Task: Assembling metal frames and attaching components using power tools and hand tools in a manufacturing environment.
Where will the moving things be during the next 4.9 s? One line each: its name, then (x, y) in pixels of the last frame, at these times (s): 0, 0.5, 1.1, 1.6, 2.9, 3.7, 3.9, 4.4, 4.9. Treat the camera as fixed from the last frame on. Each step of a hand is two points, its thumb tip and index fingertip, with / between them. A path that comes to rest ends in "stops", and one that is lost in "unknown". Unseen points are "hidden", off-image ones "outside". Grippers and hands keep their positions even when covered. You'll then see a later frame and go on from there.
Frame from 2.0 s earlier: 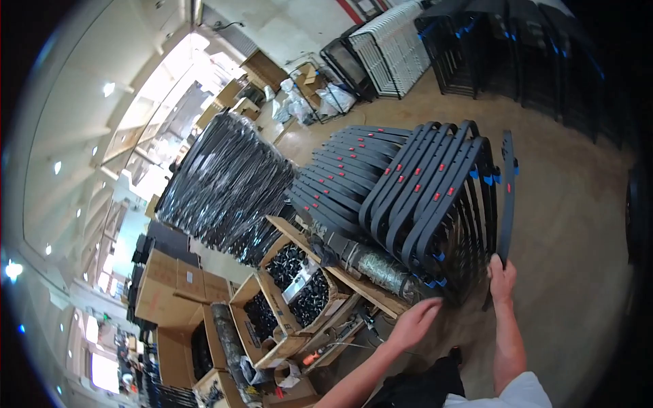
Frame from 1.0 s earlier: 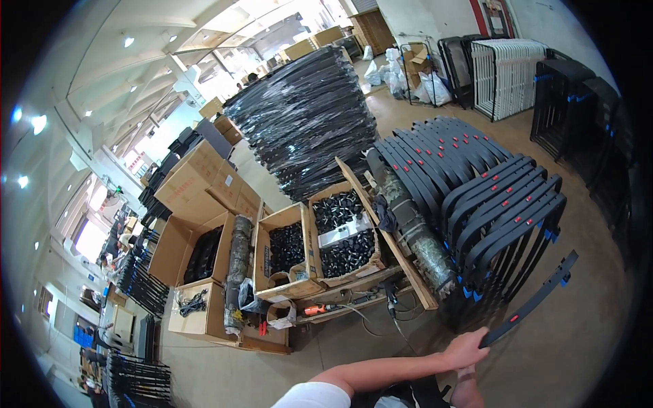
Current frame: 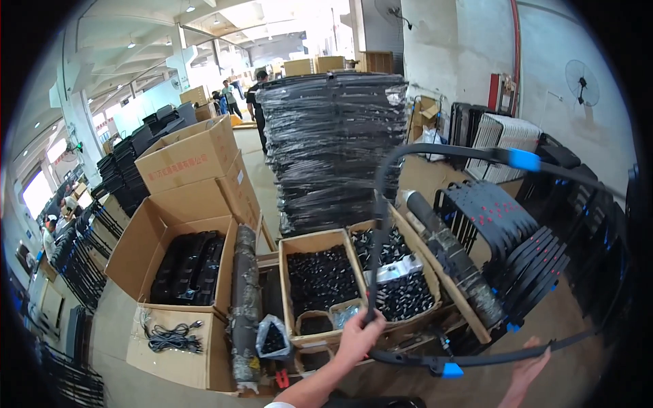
black metal frame with blue clips: (495, 260) (370, 287) (352, 315) (358, 309) (366, 316) stops
pneumatic drill: (445, 342) (445, 342) (445, 342) (445, 342) (439, 339) (512, 302) (511, 300) stops
left hand: (382, 321)/(380, 323) (251, 342)/(253, 349) (226, 359)/(219, 357) (238, 353)/(230, 352) (404, 317)/(403, 314) (522, 280)/(520, 286) (518, 283)/(516, 286) stops
right hand: (551, 346)/(541, 341) (486, 303)/(485, 310) (427, 338)/(424, 340) (423, 342)/(422, 342) (437, 342)/(440, 337) (509, 303)/(510, 313) (508, 301)/(510, 314) (506, 299)/(505, 306) (503, 304)/(504, 308)

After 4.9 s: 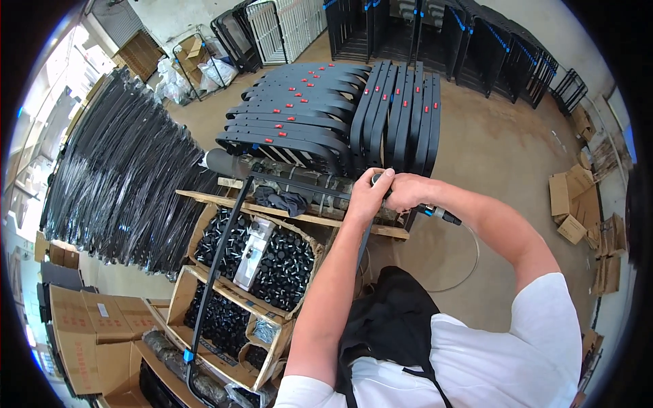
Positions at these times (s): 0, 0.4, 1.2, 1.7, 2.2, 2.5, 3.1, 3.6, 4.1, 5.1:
pneumatic drill: (393, 192) (387, 180) (231, 151) (232, 155) (236, 158) (235, 158) (210, 189) (180, 273) stops
left hand: (391, 170)/(392, 175) (379, 154)/(381, 164) (216, 141)/(226, 143) (220, 145)/(229, 146) (224, 150)/(234, 152) (224, 147)/(234, 149) (196, 177)/(204, 176) (169, 261)/(177, 260) stops
right hand: (393, 205)/(399, 205) (383, 195)/(388, 191) (235, 156)/(242, 155) (240, 159)/(247, 160) (245, 165)/(253, 166) (246, 166)/(253, 167) (215, 200)/(225, 192) (186, 280)/(196, 273) (191, 280)/(198, 269) (199, 282)/(203, 278)

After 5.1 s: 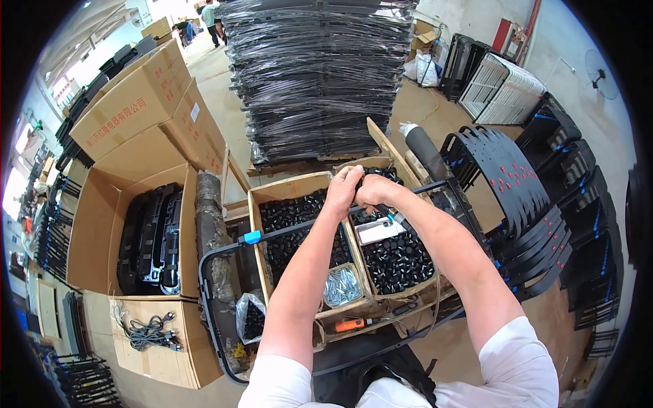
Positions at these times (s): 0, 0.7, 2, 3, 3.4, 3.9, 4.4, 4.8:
pneumatic drill: (363, 187) (421, 316) (420, 347) (434, 345) (325, 321) (269, 288) (269, 281) (268, 280)
left hand: (359, 167)/(365, 173) (425, 301)/(421, 304) (426, 336)/(424, 336) (437, 336)/(430, 334) (313, 311)/(314, 311) (265, 274)/(270, 283) (265, 268)/(268, 278) (265, 267)/(263, 275)
right hand: (362, 204)/(366, 206) (421, 333)/(431, 328) (422, 361)/(428, 345) (422, 361)/(423, 344) (336, 343)/(336, 314) (281, 306)/(273, 279) (280, 298)/(275, 273) (277, 299)/(273, 269)

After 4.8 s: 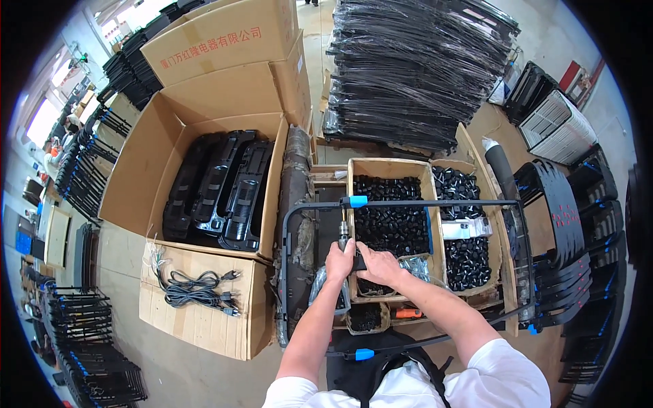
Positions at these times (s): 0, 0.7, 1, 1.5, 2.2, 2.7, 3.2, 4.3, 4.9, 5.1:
pneumatic drill: (351, 253) (352, 246) (351, 246) (348, 251) (362, 253) (360, 251) (361, 247) (362, 245) (364, 252) (364, 253)
left hand: (352, 239)/(342, 247) (353, 233)/(339, 241) (354, 235)/(339, 243) (353, 239)/(336, 245) (366, 244)/(347, 249) (365, 241)/(346, 245) (366, 237)/(345, 240) (369, 236)/(347, 237) (371, 241)/(350, 242) (370, 242)/(349, 243)
right hand: (358, 274)/(361, 243) (358, 267)/(360, 240) (357, 269)/(358, 248) (356, 274)/(356, 252) (370, 275)/(374, 248) (370, 273)/(374, 248) (370, 269)/(373, 240) (369, 268)/(369, 248) (370, 273)/(371, 254) (370, 273)/(370, 254)

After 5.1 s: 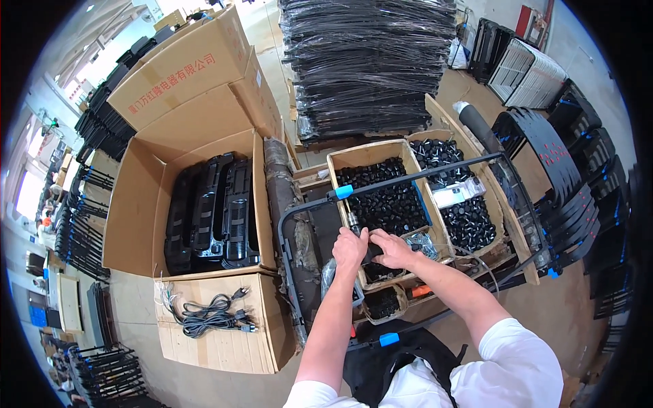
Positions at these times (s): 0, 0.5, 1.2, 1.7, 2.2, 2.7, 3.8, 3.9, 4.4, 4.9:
pneumatic drill: (363, 242) (392, 293) (392, 373) (383, 365) (381, 362) (380, 358) (384, 367) (389, 367) (393, 361) (392, 357)
left hand: (367, 229)/(347, 236) (397, 282)/(389, 285) (396, 366)/(387, 371) (384, 357)/(377, 360) (383, 353)/(373, 356) (383, 350)/(373, 352) (386, 357)/(379, 359) (391, 356)/(386, 359) (393, 350)/(387, 354) (393, 345)/(384, 349)
right hand: (374, 260)/(370, 241) (411, 318)/(409, 294) (405, 385)/(402, 368) (395, 380)/(391, 358) (393, 380)/(390, 356) (393, 374)/(390, 352) (397, 382)/(395, 370) (401, 380)/(400, 366) (405, 375)/(404, 357) (404, 373)/(404, 351)

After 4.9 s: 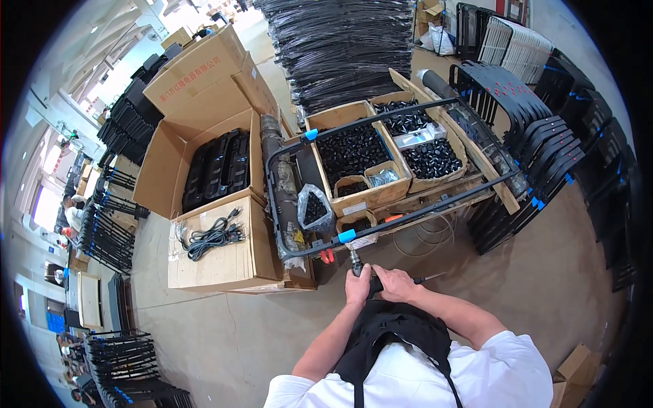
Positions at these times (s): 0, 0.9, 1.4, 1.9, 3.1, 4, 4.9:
black metal frame with blue clips: (384, 171) (384, 171) (384, 171) (384, 171) (384, 171) (426, 152) (435, 149)
pneumatic drill: (367, 277) (370, 280) (374, 293) (449, 250) hidden hidden hidden
left hand: (367, 265)/(361, 274) (371, 269)/(366, 275) (377, 284)/(375, 291) (413, 260)/(415, 262) (431, 165)/(426, 161) (440, 101)/(436, 100) (446, 102)/(450, 100)
right hand: (379, 295)/(376, 267) (384, 295)/(375, 279) (389, 306)/(381, 288) (450, 262)/(458, 251) (466, 175)/(464, 178) (432, 168)/(432, 164) (502, 182)/(502, 177)

